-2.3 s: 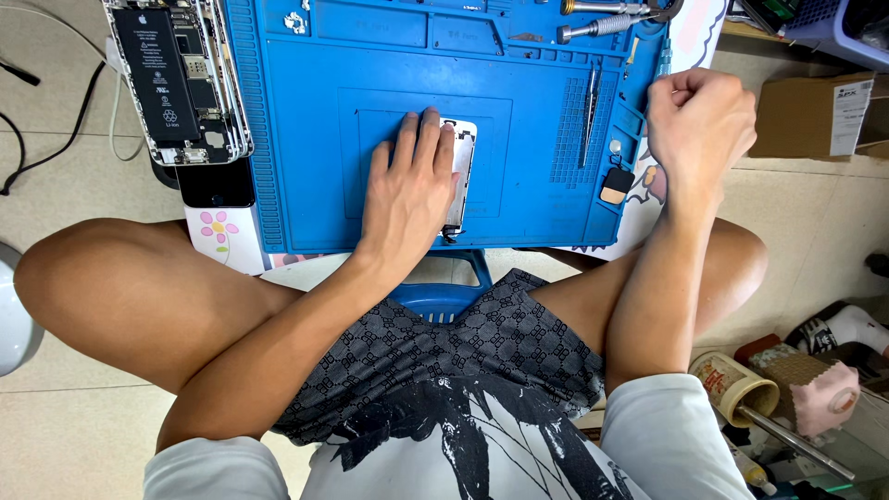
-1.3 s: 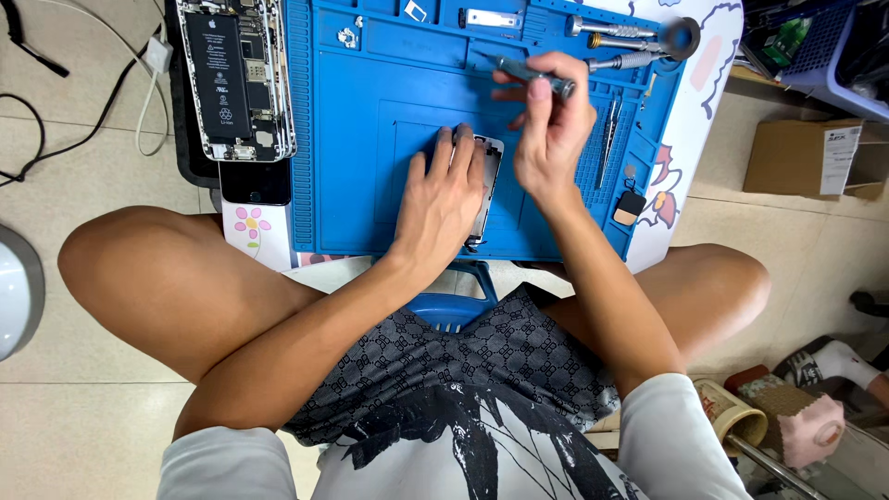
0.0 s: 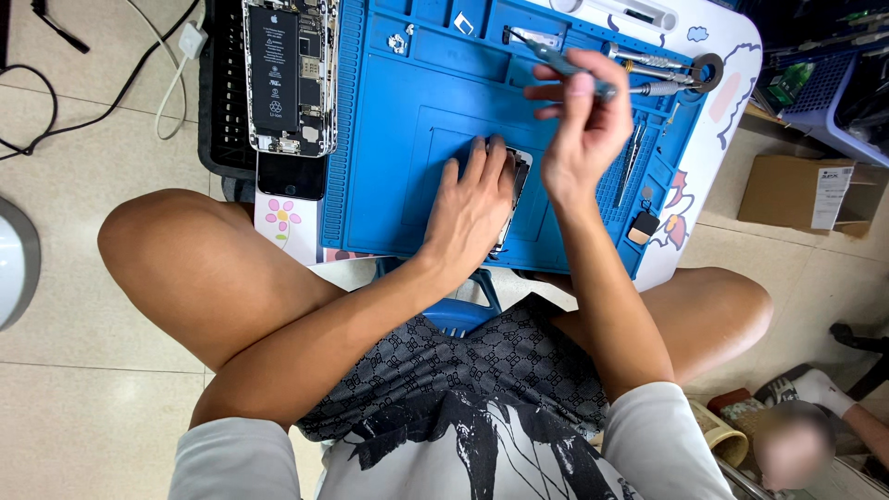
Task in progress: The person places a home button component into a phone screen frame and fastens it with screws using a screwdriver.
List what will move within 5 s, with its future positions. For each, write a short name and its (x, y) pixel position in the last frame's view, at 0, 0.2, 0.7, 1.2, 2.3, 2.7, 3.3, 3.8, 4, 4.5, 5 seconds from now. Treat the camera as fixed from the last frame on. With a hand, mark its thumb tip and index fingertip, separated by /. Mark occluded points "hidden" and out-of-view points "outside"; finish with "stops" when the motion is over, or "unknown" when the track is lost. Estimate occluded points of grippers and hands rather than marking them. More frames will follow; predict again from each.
light blue precision screwdriver: (563, 64) (634, 105) (602, 141) (586, 133) (590, 127) (589, 128) (605, 137) (606, 152) stops
left hand: (494, 187)/(502, 154) (514, 195)/(500, 154) (511, 186)/(507, 164) (527, 138)/(523, 111) (504, 105)/(504, 99) (499, 107)/(496, 107) (505, 116)/(500, 121) (547, 140)/(545, 141) (553, 141)/(552, 141) stops
right hand: (567, 82)/(561, 63) (664, 112)/(642, 103) (616, 135)/(605, 132) (595, 127)/(578, 122) (599, 123)/(587, 115) (597, 124)/(586, 116) (613, 124)/(600, 129) (590, 144)/(582, 140) stops

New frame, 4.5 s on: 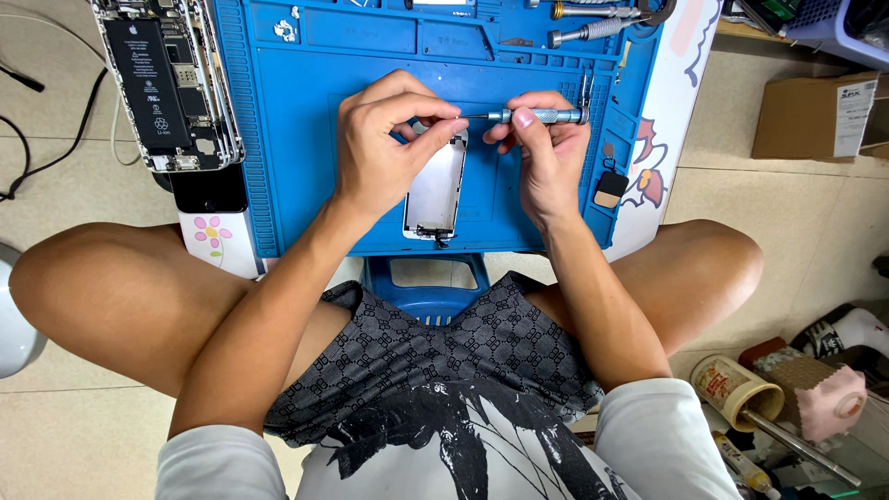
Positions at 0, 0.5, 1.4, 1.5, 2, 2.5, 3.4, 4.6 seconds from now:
light blue precision screwdriver: (535, 115) (532, 116) (531, 114) (528, 115) (518, 125) (515, 128) (519, 106) (534, 98)
left hand: (464, 117)/(459, 115) (464, 117)/(459, 115) (464, 117)/(459, 118) (461, 116)/(458, 119) (448, 109)/(446, 118) (448, 111)/(441, 118) (455, 113)/(446, 123) (441, 131)/(434, 114)
right hand: (515, 110)/(508, 106) (513, 110)/(503, 108) (512, 107)/(503, 107) (508, 108)/(501, 106) (488, 118)/(491, 112) (486, 117)/(489, 114) (485, 115)/(505, 97) (511, 104)/(596, 67)

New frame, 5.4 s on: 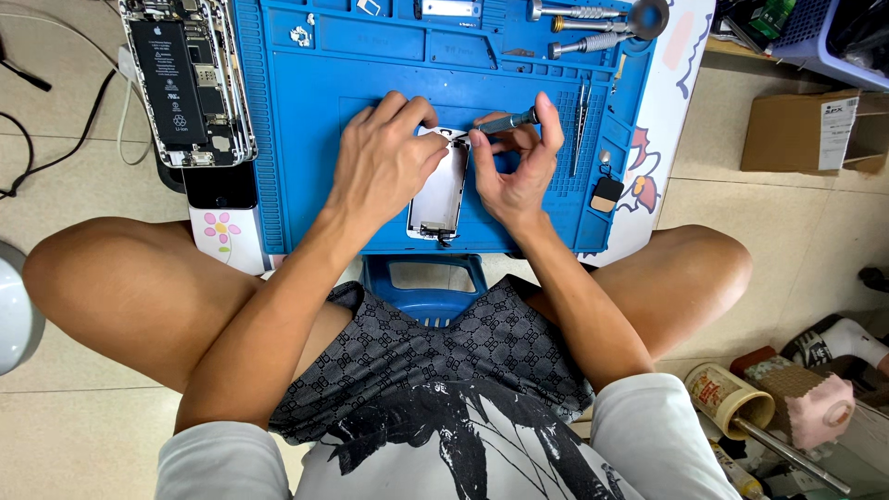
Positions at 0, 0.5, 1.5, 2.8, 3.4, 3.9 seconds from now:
light blue precision screwdriver: (503, 124) (496, 127) (467, 128) hidden hidden hidden
left hand: (447, 148)/(434, 148) (447, 148)/(431, 150) (444, 143)/(427, 152) (445, 144)/(427, 153) (439, 156)/(418, 149) (425, 148)/(421, 149)
right hand: (475, 134)/(539, 98) (470, 135)/(529, 102) (459, 135)/(470, 111) (456, 143)/(502, 148) (486, 134)/(475, 143) (494, 132)/(491, 161)

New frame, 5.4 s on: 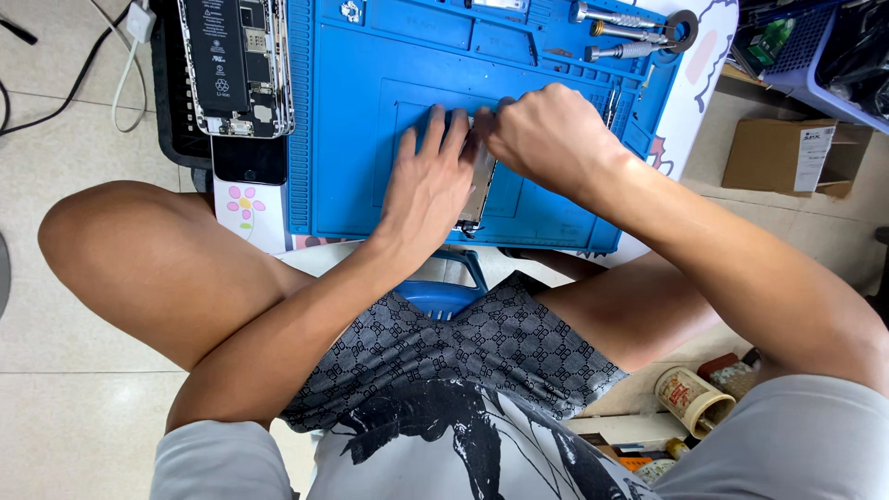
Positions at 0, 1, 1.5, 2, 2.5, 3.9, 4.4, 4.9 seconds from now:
light blue precision screwdriver: hidden hidden hidden (567, 111) (539, 108) (545, 133) (550, 133) (565, 137)
left hand: (463, 176)/(475, 131) (467, 184)/(474, 129) (468, 186)/(472, 128) (471, 188)/(480, 122) (471, 191)/(482, 136) (503, 122)/(504, 105) (507, 118)/(508, 108) (509, 123)/(512, 118)
right hand: (510, 115)/(516, 130) (506, 114)/(514, 123) (537, 121)/(538, 153) (564, 120)/(560, 113) (526, 102)/(538, 95) (521, 132)/(534, 124) (525, 133)/(537, 126) (542, 134)/(552, 130)

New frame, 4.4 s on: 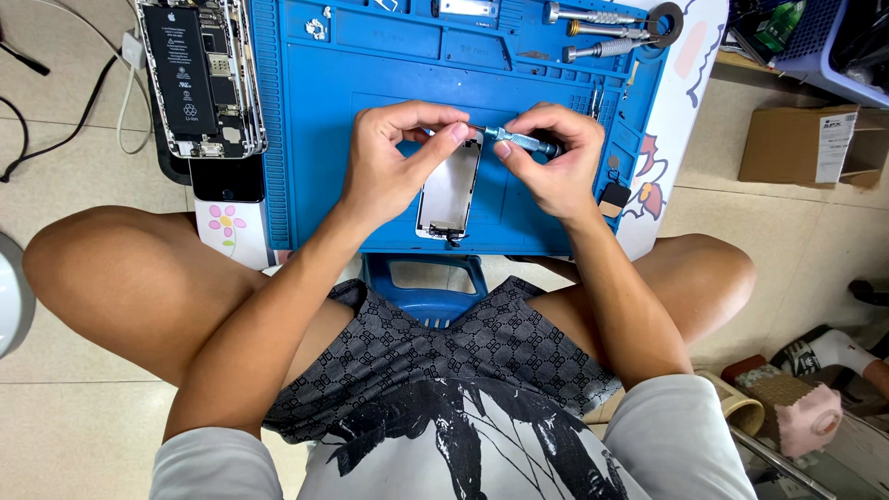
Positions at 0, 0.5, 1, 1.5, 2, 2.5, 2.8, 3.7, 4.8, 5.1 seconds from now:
light blue precision screwdriver: (520, 139) (535, 142) (534, 143) (536, 142) (535, 141) (534, 143) (536, 142) (542, 124) (495, 119) (492, 121)
left hand: (468, 128)/(470, 117) (470, 133)/(472, 128) (473, 136)/(473, 131) (472, 136)/(475, 132) (473, 139)/(475, 134) (472, 137)/(473, 135) (472, 136)/(474, 134) (469, 131)/(470, 133) (436, 159)/(431, 131) (438, 160)/(431, 131)
right hand: (494, 140)/(506, 132) (512, 141)/(521, 136) (511, 142)/(518, 138) (513, 140)/(519, 137) (514, 140)/(519, 137) (511, 150)/(529, 136) (511, 146)/(516, 137) (521, 133)/(518, 118) (474, 120)/(475, 117) (473, 120)/(473, 119)

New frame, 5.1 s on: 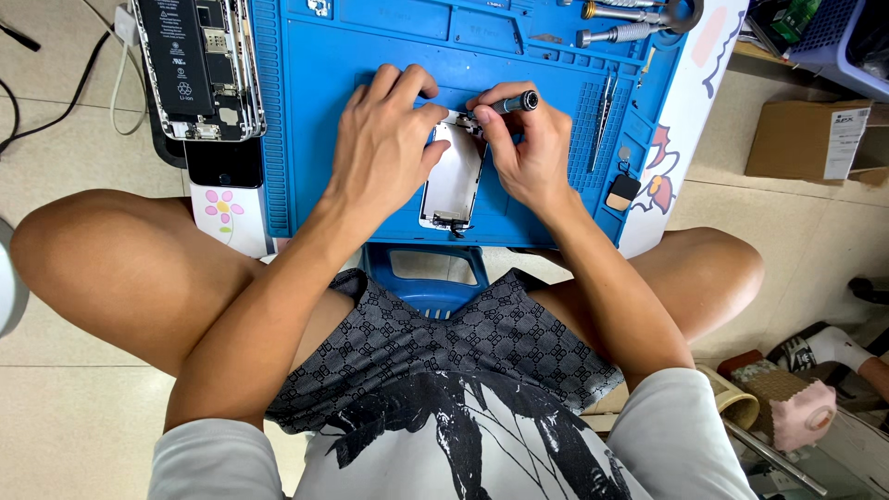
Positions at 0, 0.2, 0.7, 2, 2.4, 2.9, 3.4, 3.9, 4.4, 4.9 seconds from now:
right hand: (484, 106)/(484, 105) (477, 107)/(476, 105) (465, 108)/(482, 81) (483, 98)/(482, 106) (501, 100)/(504, 119) (485, 100)/(473, 96) (490, 98)/(482, 115) (517, 111)/(507, 147) (496, 104)/(498, 120) (492, 102)/(501, 128)

